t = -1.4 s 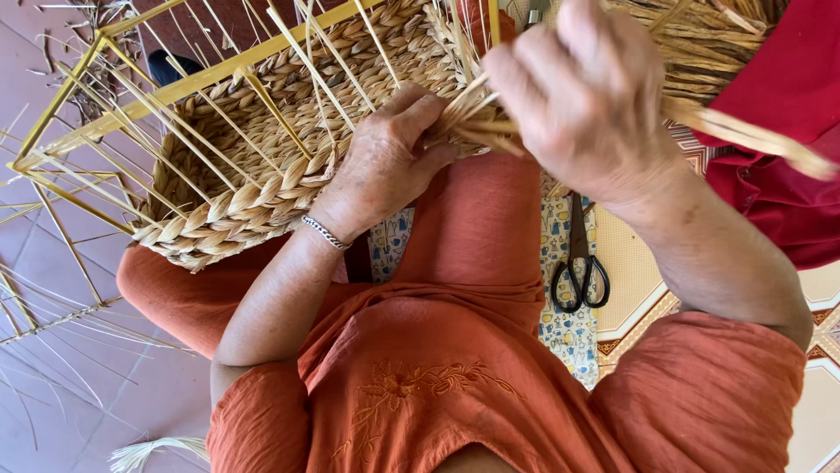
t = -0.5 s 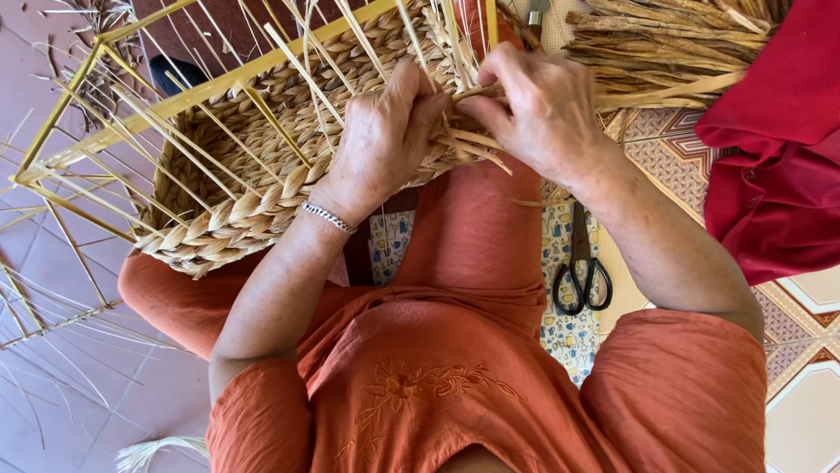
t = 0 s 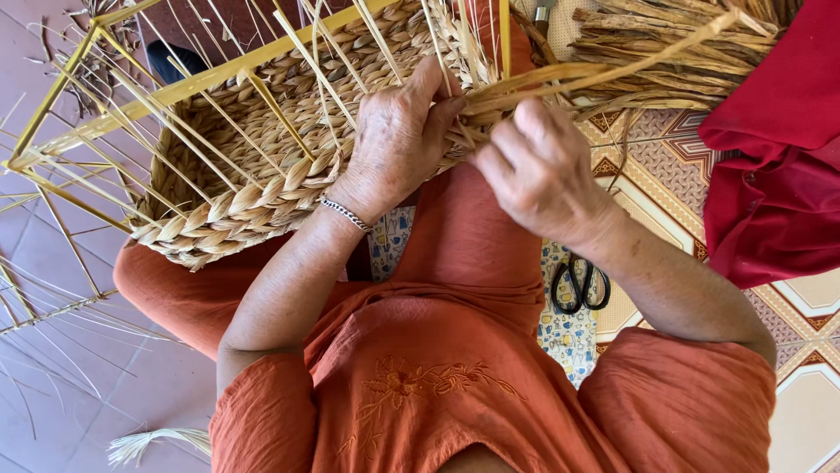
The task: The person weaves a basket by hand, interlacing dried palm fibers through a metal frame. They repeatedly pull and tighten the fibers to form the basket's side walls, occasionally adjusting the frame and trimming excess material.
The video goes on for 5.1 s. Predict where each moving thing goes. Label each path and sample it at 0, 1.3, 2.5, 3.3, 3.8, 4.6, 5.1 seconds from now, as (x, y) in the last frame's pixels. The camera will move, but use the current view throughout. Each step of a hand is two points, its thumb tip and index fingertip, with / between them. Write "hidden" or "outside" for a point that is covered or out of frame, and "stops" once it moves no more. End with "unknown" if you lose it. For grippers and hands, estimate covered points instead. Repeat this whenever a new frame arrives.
woven basket on yellow metal frame: (291, 121) (287, 116) (299, 120) (329, 110) (346, 105) (322, 103) (313, 105)
left hand: (454, 94)/(446, 93) (459, 83)/(463, 81) (463, 125)/(461, 114) (464, 87)/(463, 77) (474, 102)/(475, 94) (465, 120)/(466, 109) (460, 129)/(458, 125)
right hand: (479, 144)/(498, 160) (496, 164)/(497, 134) (489, 108)/(506, 82) (599, 167)/(602, 178) (597, 116)/(582, 111) (627, 33)/(627, 39) (468, 99)/(500, 96)

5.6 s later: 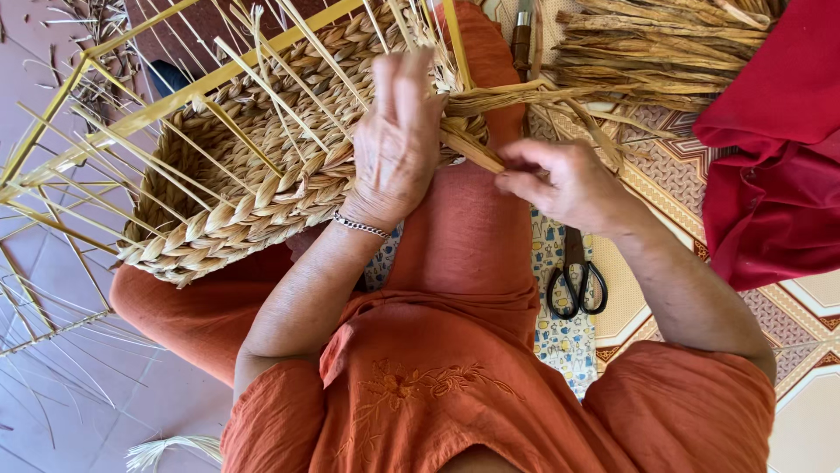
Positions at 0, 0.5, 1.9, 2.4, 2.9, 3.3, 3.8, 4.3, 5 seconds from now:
woven basket on yellow metal frame: (276, 131) (275, 138) (271, 147) (260, 163) (214, 145) (210, 168) (198, 203) (202, 202) (177, 222)
left hand: (425, 91)/(430, 59) (451, 99)/(445, 98) (454, 75)/(439, 105) (394, 54)/(386, 88) (102, 180)/(119, 202) (108, 217)/(117, 231) (154, 259)/(165, 270) (189, 286)/(180, 275) (195, 266)/(145, 252)
right hand: (501, 181)/(500, 162) (504, 43)/(490, 33) (530, 15)/(523, 23) outside/(576, 11) (332, 65)/(331, 53) (287, 214)/(297, 204) (245, 325)/(231, 309) (220, 205)/(231, 199) (157, 205)/(162, 207)

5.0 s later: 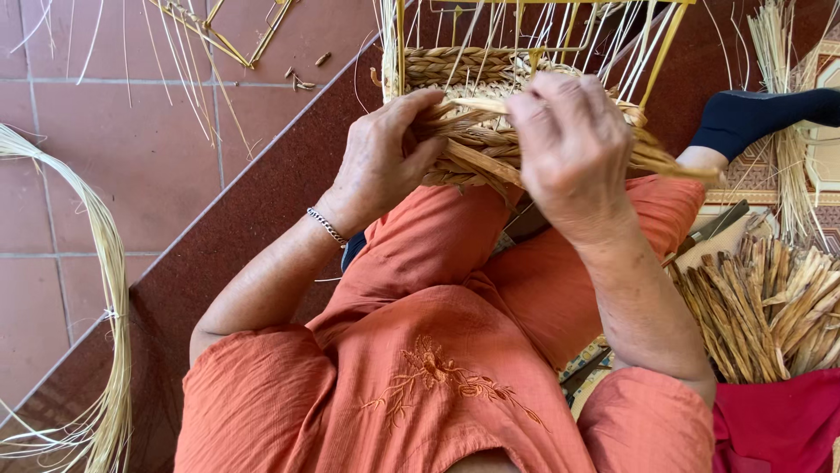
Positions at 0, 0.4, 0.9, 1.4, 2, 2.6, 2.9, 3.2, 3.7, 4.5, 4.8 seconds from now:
woven basket on yellow metal frame: (499, 108) (508, 110) (522, 102) (514, 104) (520, 102) (508, 107) (515, 104) stops
left hand: (443, 138)/(436, 87) (440, 140)/(446, 91) (433, 136)/(430, 128) (437, 106)/(439, 98) (450, 117)/(472, 102) (461, 128)/(466, 95) (459, 143)/(448, 137) (465, 103)/(454, 96) (448, 110)/(459, 101) (485, 165)/(502, 111) (500, 159)/(503, 120)
right hand: (519, 88)/(521, 93) (521, 100)/(527, 95) (470, 121)/(495, 116) (479, 179)/(507, 163) (499, 162)/(501, 146) (502, 116)/(510, 106) (479, 119)/(521, 116) (512, 145)/(532, 154) (552, 160)/(581, 153) (518, 115)/(522, 90) (509, 139)/(513, 125)

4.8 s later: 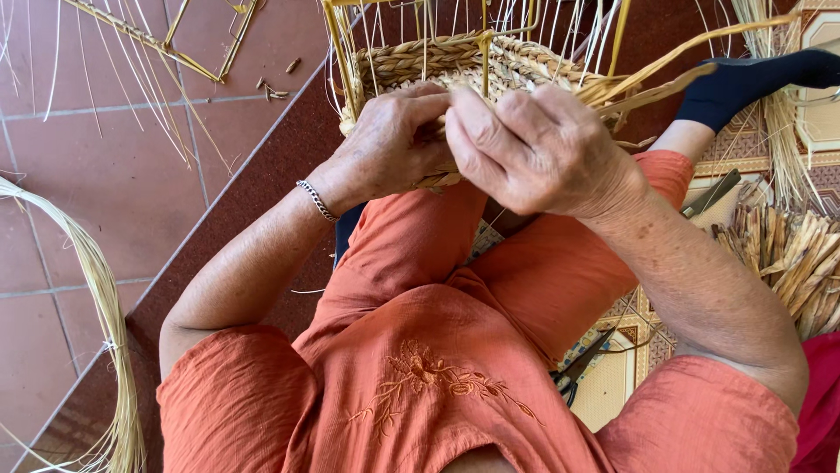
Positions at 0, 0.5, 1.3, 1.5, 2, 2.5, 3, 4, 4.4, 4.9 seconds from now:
woven basket on yellow metal frame: (472, 92) (470, 102) (474, 95) (473, 91) (478, 89) (468, 88) (458, 94) (428, 84) stops
left hand: (466, 151)/(464, 111) (469, 146)/(431, 136) (447, 131)/(439, 124) (442, 95)/(430, 92) (456, 89)/(472, 71) (441, 113)/(443, 111) (439, 74)/(428, 74) (320, 43)/(320, 50) (304, 33)/(304, 56) (302, 28)/(300, 40)
right hand: (467, 129)/(468, 115) (477, 93)/(506, 90) (463, 97)/(504, 84) (473, 115)/(512, 115) (504, 139)/(504, 125) (664, 136)/(690, 116) (471, 79)/(469, 77) (483, 57)/(482, 43) (515, 72)/(510, 68) (501, 84)/(495, 113)

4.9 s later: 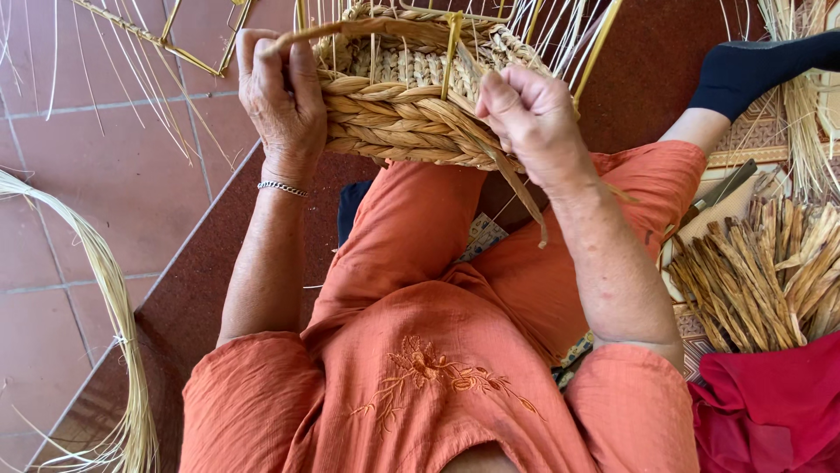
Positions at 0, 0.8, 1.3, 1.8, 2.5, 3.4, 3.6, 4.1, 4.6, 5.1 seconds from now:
woven basket on yellow metal frame: (420, 85) (446, 85) (470, 64) (486, 60) (437, 63) (423, 58) (422, 58) (427, 60) (418, 59) (418, 58)
dried palm fiber strand: hidden hidden (725, 236) (702, 249) (597, 135) (603, 163) (621, 186) hidden hidden hidden
left hand: (294, 38)/(294, 51) (301, 37)/(298, 60) (416, 75)/(428, 70) (418, 90)/(430, 82) (408, 100)/(427, 84) (415, 86)/(431, 66) (423, 82)/(448, 23) (460, 107)/(454, 38) (464, 94)/(458, 30) (457, 42)/(445, 44)
right hand: (495, 84)/(490, 114) (708, 128)/(679, 122) (743, 228)/(748, 228) (713, 249)/(711, 248) (594, 140)/(607, 136) (467, 126)/(482, 86) (482, 116)/(485, 75) (474, 69)/(469, 48) (486, 45)/(495, 40) (497, 88)/(518, 95)

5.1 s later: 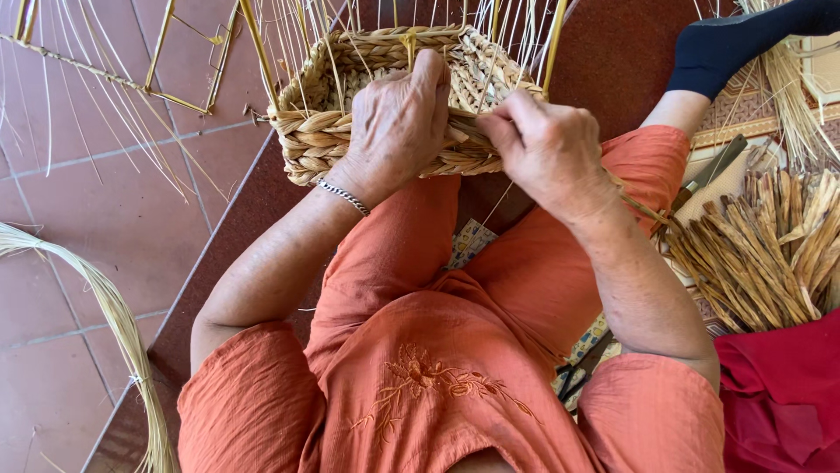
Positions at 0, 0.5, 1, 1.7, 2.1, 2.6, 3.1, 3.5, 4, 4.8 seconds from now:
woven basket on yellow metal frame: (407, 95) (397, 95) (403, 90) (396, 98) (397, 99) (409, 104) (451, 81) (465, 80) (451, 77) (391, 100)
dried palm fiber strand: hidden hidden hidden hidden hidden hidden hidden (705, 259) (729, 245) (561, 119)
left hand: (443, 78)/(432, 80) (441, 87)/(445, 83) (463, 128)/(483, 94) (448, 114)/(453, 103) (479, 111)/(464, 92) (459, 108)/(453, 102) (463, 79)/(465, 81) (449, 82)/(452, 79) (460, 79)/(458, 84) (441, 114)/(443, 107)
right hand: (485, 117)/(506, 122) (493, 146)/(502, 129) (494, 99)/(503, 86) (535, 98)/(528, 106) (524, 98)/(528, 98) (516, 118)/(540, 116) (742, 209)/(746, 205) (692, 250)/(703, 254) (751, 224)/(756, 229) (559, 111)/(573, 124)

